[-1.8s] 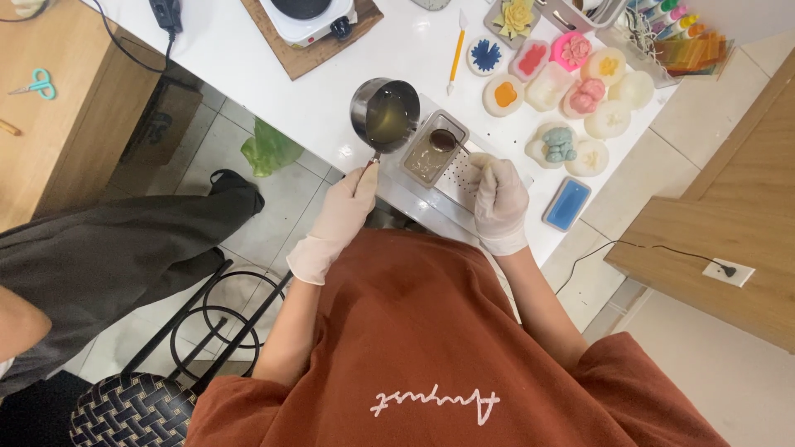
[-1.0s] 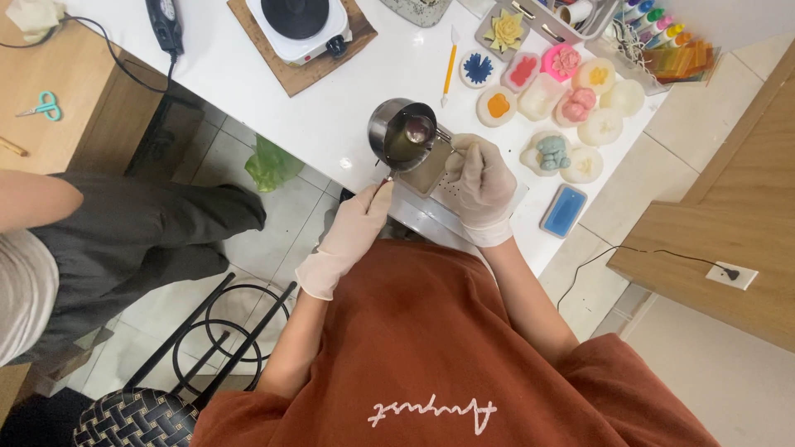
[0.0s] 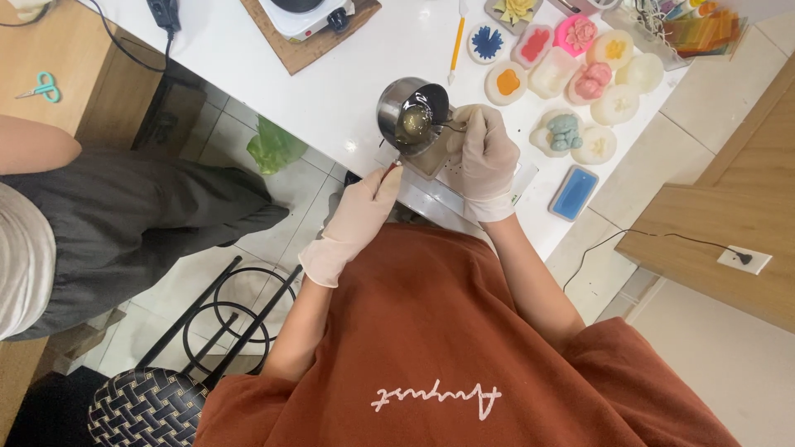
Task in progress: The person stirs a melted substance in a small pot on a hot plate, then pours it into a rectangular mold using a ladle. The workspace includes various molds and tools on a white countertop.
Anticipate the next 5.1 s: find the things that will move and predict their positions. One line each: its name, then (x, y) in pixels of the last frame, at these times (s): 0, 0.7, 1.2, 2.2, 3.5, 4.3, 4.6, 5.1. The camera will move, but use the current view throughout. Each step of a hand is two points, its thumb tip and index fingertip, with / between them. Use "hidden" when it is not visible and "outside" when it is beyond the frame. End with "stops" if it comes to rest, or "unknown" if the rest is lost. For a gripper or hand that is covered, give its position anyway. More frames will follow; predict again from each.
small steel pot with brown handle: (411, 114) (403, 113) (392, 108) (410, 113) (392, 112) (387, 109) (394, 111) (393, 106)
small metal ladle: (421, 122) (434, 128) (452, 137) (419, 118) (444, 139) (438, 118) (407, 104) (401, 111)
left hand: (398, 175)/(399, 181) (392, 170)/(393, 180) (385, 167)/(388, 182) (396, 173)/(395, 186) (383, 169)/(385, 179) (383, 168)/(385, 172) (388, 169)/(391, 176) (383, 162)/(384, 169)
right hand: (473, 114)/(459, 118) (509, 115)/(486, 122) (504, 145)/(490, 145) (458, 116)/(449, 116) (505, 139)/(485, 143) (504, 114)/(484, 115) (445, 110)/(434, 103) (454, 89)/(437, 97)

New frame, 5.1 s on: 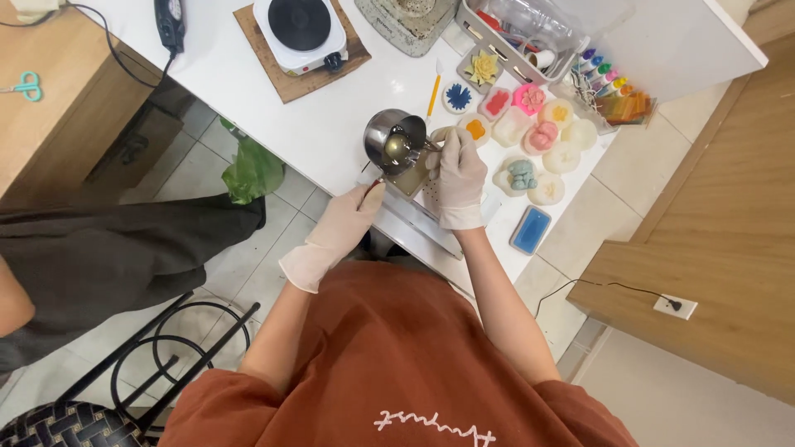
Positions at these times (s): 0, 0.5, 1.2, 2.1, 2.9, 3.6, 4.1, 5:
small steel pot with brown handle: (394, 142) (393, 137) (386, 123) (394, 125) (399, 129) (396, 119) stops
small metal ladle: (401, 147) (401, 144) (416, 168) (425, 144) (405, 141) (425, 161) (432, 161) (405, 119)
left hand: (381, 189)/(378, 197) (373, 184)/(372, 195) (366, 172)/(366, 178) (371, 171)/(369, 183) (374, 174)/(375, 179) (371, 163)/(372, 171) stops
right hand: (450, 132)/(434, 138) (462, 136)/(444, 141) (475, 167)/(458, 169) (472, 159)/(459, 155) (465, 138)/(448, 141) (486, 165)/(471, 165) (467, 174)/(455, 171) (422, 127)/(422, 120)

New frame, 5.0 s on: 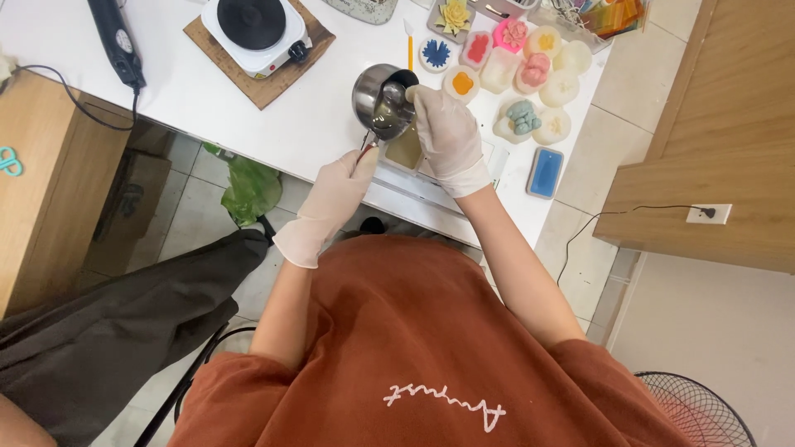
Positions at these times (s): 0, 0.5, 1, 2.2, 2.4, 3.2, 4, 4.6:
small steel pot with brown handle: (384, 101) (387, 103) (386, 103) (387, 103) (391, 103) (401, 109) (388, 101) (388, 100)
small metal ladle: (395, 98) (393, 115) (412, 125) (429, 127) (415, 107) (405, 122) (427, 135) (425, 139)
right hand: (415, 101)/(412, 94) (450, 92)/(435, 100) (479, 105)/(462, 111) (476, 130)/(465, 130) (457, 109)/(448, 107) (463, 98)/(448, 108) (482, 123)/(469, 127) (447, 167)/(439, 155)

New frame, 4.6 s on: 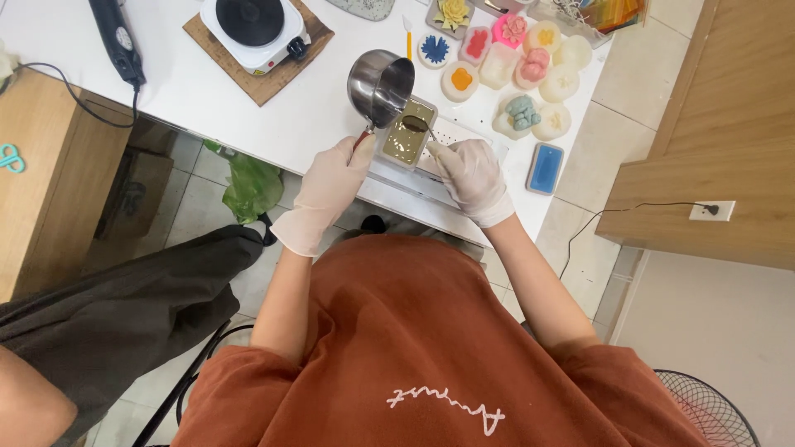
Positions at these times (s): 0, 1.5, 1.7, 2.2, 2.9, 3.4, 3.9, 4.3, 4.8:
small steel pot with brown handle: (380, 87) (391, 89) (396, 88) (415, 90) (416, 93) (420, 95) (419, 100) (423, 96) (422, 92)
small metal ladle: (419, 125) (423, 124) (425, 125) (435, 115) (443, 106) (450, 110) (445, 117) (445, 116) (440, 105)
left hand: (372, 141)/(367, 150) (382, 147)/(370, 156) (383, 148)/(368, 155) (390, 144)/(367, 153) stops
right hand: (442, 154)/(433, 142) (486, 109)/(469, 114) (479, 117)/(463, 119) (456, 148)/(452, 135) (458, 117)/(458, 98) (464, 124)/(458, 110) (463, 138)/(458, 120) (461, 142)/(458, 123) (458, 132)/(460, 109)

